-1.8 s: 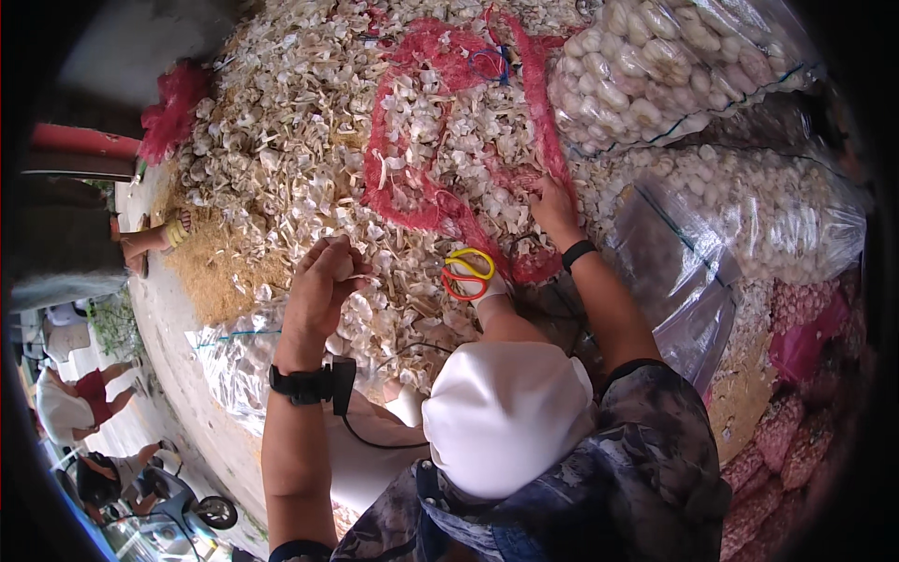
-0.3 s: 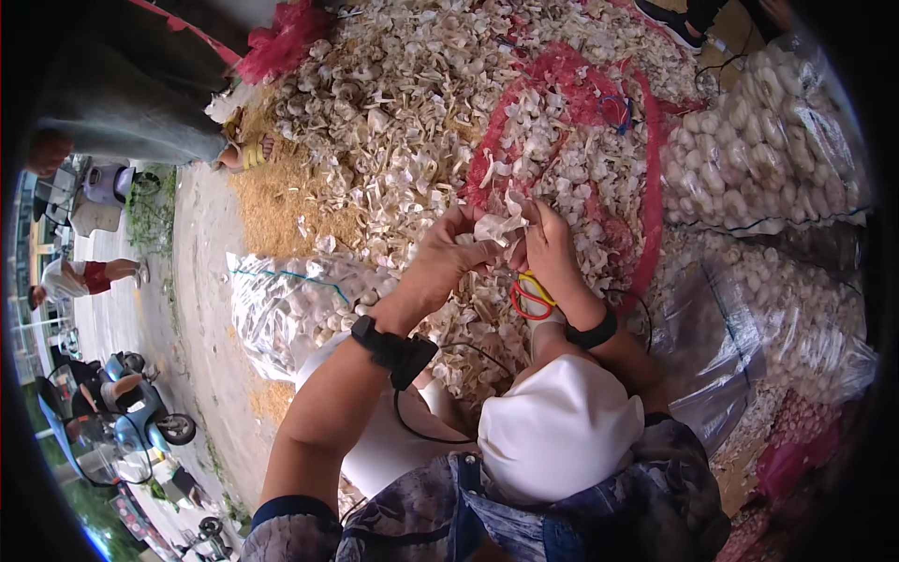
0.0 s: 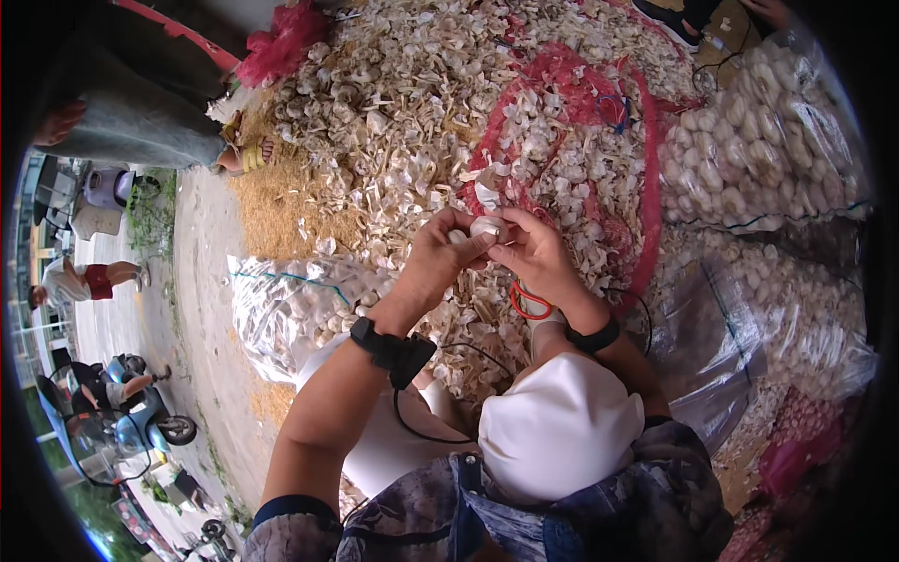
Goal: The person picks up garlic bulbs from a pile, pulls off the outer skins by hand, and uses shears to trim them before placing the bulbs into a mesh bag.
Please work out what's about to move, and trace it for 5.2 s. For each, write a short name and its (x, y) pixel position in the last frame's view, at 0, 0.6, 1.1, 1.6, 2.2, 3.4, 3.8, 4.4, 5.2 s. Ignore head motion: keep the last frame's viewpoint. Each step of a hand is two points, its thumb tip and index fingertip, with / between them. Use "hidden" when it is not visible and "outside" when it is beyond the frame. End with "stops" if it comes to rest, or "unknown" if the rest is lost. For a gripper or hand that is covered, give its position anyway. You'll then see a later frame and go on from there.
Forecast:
red and yellow handled shears: (528, 299) (528, 299) (528, 299) (528, 299) (528, 299) (528, 299) (528, 299) (523, 297) (506, 260)
small white garlic bulb: (458, 239) (452, 233) (461, 253) (465, 256) (467, 248) (464, 243) (454, 259) (439, 248) (451, 253)
purplish white garlic bulb: (486, 230) (491, 226) (496, 229) (496, 238) (483, 219) (486, 227) (470, 233) (447, 214) (462, 222)
left hand: (489, 234)/(483, 225) (486, 226)/(484, 214) (477, 221)/(487, 219) (479, 222)/(492, 220) (471, 215)/(480, 209) (496, 231)/(495, 234) (464, 209)/(480, 235) (422, 191)/(453, 221) (439, 197)/(466, 229)
right hand: (496, 249)/(491, 211) (504, 237)/(497, 203) (511, 234)/(501, 208) (516, 228)/(502, 214) (502, 229)/(508, 216) (507, 235)/(504, 254) (541, 221)/(546, 248) (518, 304)/(506, 296) (478, 286)/(496, 233)

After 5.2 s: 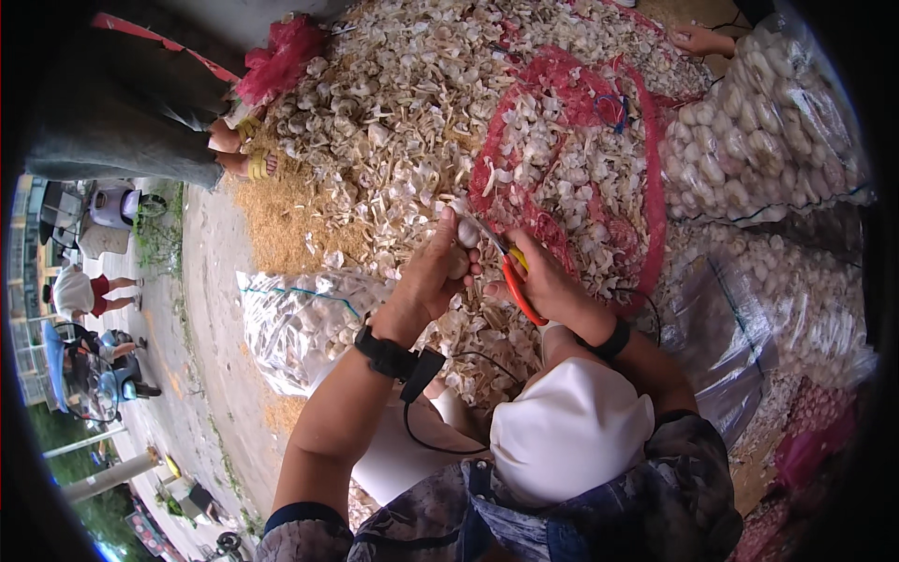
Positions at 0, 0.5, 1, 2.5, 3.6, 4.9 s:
red and yellow handled shears: (511, 267) (510, 267) (521, 271) (548, 293) stops
small white garlic bulb: (457, 263) (460, 262) (461, 264) (426, 335) hidden (383, 352)
purplish white garlic bulb: (466, 232) (470, 231) (475, 238) (429, 291) hidden (385, 318)
large white garlic bulb: hidden hidden hidden (521, 190) (409, 297) (370, 280)
left hand: (442, 208)/(471, 238) (444, 209)/(472, 239) (455, 219)/(479, 237) (451, 288)/(458, 279) (396, 296)/(421, 299) (338, 270)/(396, 284)
right hand: (485, 294)/(501, 241) (485, 289)/(504, 241) (503, 279)/(511, 264) (536, 198)/(534, 174) (430, 333)/(437, 297) (371, 302)/(349, 260)

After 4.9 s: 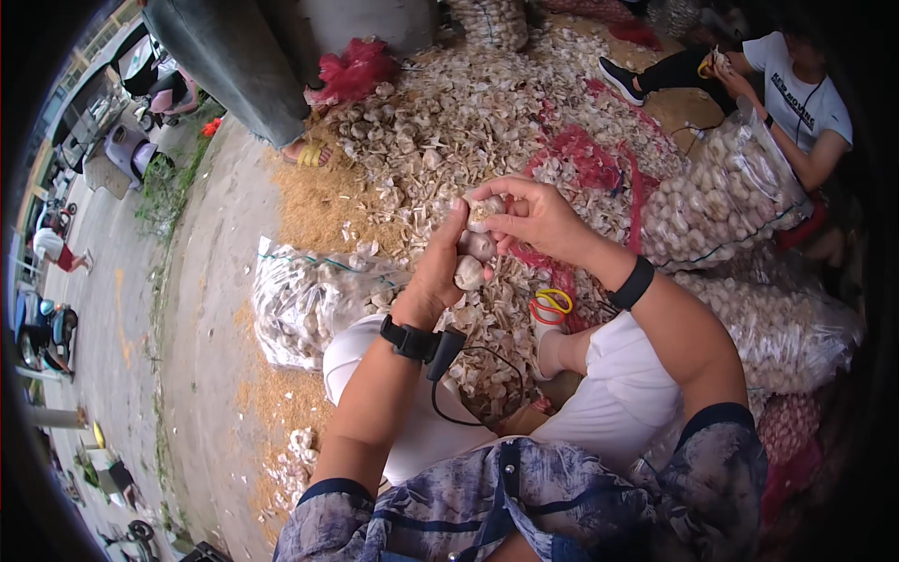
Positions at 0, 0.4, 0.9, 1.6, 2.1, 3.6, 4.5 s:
purplish white garlic bulb: (479, 246) (480, 240) (481, 240) (477, 241) (464, 232) (477, 221) (489, 215)
large white garlic bulb: (483, 212) (471, 202) (483, 203) (475, 203) (487, 213) (499, 207) (521, 202)
left hand: (460, 202)/(492, 225) (472, 208)/(481, 193) (492, 218)/(483, 186) (472, 208)/(478, 195) (496, 227)/(487, 203) (504, 229)/(481, 189) (521, 215)/(502, 202)
right hand: (488, 221)/(474, 195) (501, 203)/(496, 193) (509, 195)/(510, 190) (510, 185)/(500, 187) (507, 210)/(505, 202) (524, 189)/(525, 183) (540, 185)/(517, 206)

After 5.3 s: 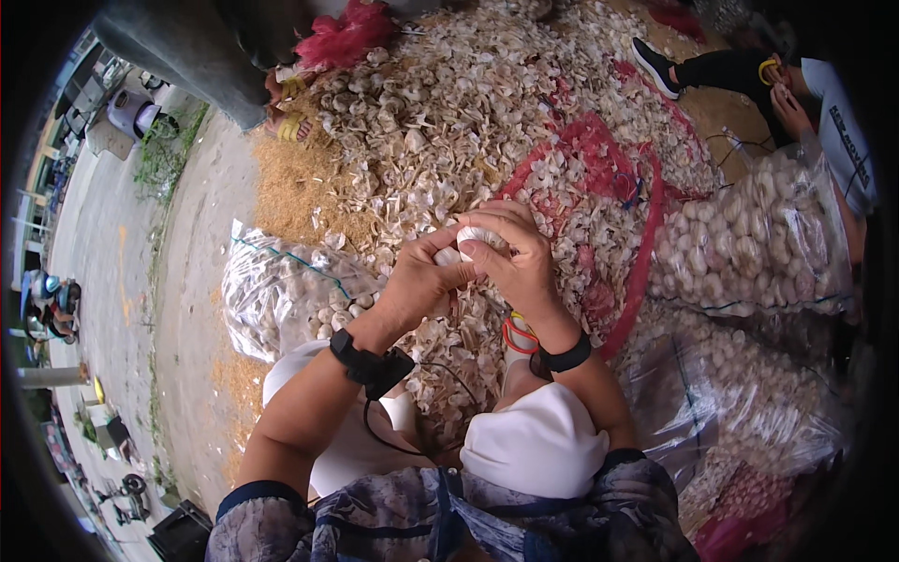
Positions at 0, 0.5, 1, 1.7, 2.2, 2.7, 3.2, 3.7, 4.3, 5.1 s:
purplish white garlic bulb: (447, 259) (443, 256) (452, 265) hidden hidden (442, 245) (431, 240) (422, 231) (436, 247) (431, 241)
left hand: (480, 266)/(479, 240) (475, 259)/(473, 235) (448, 223)/(474, 233) (457, 224)/(467, 212) (466, 232)/(464, 221) (470, 251)/(463, 231) (461, 248)/(459, 236) (457, 232)/(441, 222) (470, 245)/(468, 248) (470, 247)/(454, 236)
right hand: (475, 230)/(477, 219) (491, 223)/(476, 218) (484, 239)/(487, 203) (471, 249)/(486, 191) (464, 261)/(484, 211) (469, 262)/(490, 221) (488, 261)/(497, 216) (494, 261)/(511, 217) (486, 251)/(488, 226) (509, 236)/(512, 226)

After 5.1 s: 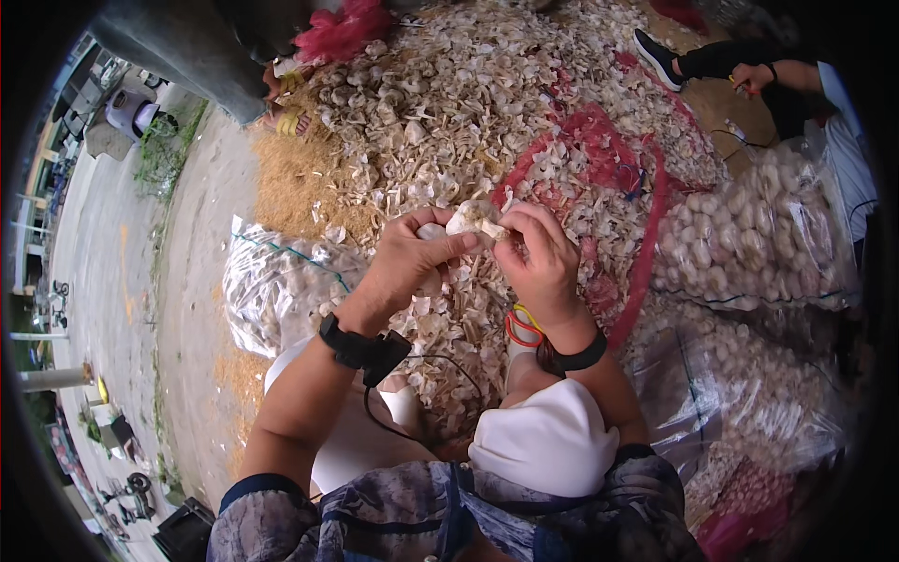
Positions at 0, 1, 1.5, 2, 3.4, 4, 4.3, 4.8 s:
red and yellow handled shears: (523, 325) (523, 325) (523, 325) (523, 325) (523, 325) (523, 325) (517, 322) (523, 285)
purplish white garlic bulb: (431, 233) (439, 249) (434, 238) (436, 247) hidden (439, 262) (438, 260) (432, 246)
large white garlic bulb: (473, 225) (483, 256) (471, 225) (478, 246) (499, 235) (449, 228) (450, 229) (456, 231)
left hand: (471, 239)/(455, 227) (470, 267)/(474, 246) (475, 246)/(466, 217) (470, 262)/(476, 233) (467, 249)/(452, 230) (449, 228)/(460, 230) (443, 231)/(451, 223) (470, 244)/(451, 220)
right hand: (511, 227)/(514, 217) (524, 218)/(524, 200) (497, 237)/(499, 219) (514, 237)/(514, 234) (517, 245)/(491, 217) (520, 296)/(527, 271) (522, 330)/(522, 303) (487, 327)/(514, 262)

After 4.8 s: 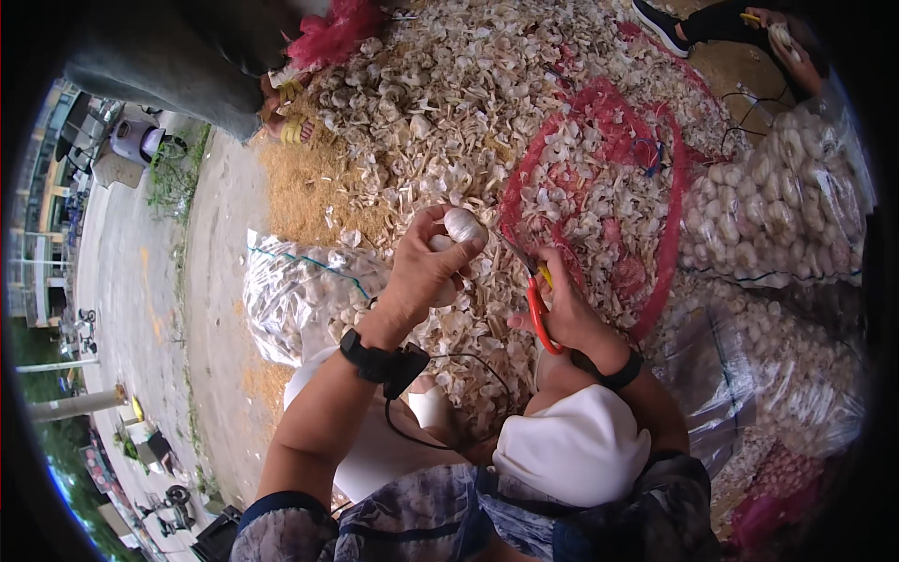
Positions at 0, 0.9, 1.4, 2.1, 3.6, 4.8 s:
red and yellow handled shears: (535, 285) (529, 298) (522, 336) (523, 315) (537, 306) (537, 306)
small white garlic bulb: (442, 292) (351, 271) (342, 358) hidden hidden hidden
purplish white garlic bulb: (441, 246) (356, 228) (350, 336) hidden hidden hidden
large white garlic bulb: (465, 228) (362, 178) (355, 313) hidden hidden hidden
pinkish white garlic bulb: hidden hidden hidden hidden (608, 261) (515, 267)
left hand: (480, 240)/(459, 215) (341, 207)/(361, 161) (343, 318)/(353, 316) (285, 228)/(310, 211) (508, 252)/(510, 241) (504, 227)/(525, 275)
right hand: (507, 325)/(531, 253) (523, 300)/(532, 290) (529, 327)/(534, 323) (531, 317)/(527, 299) (588, 265)/(599, 242) (541, 251)/(541, 294)

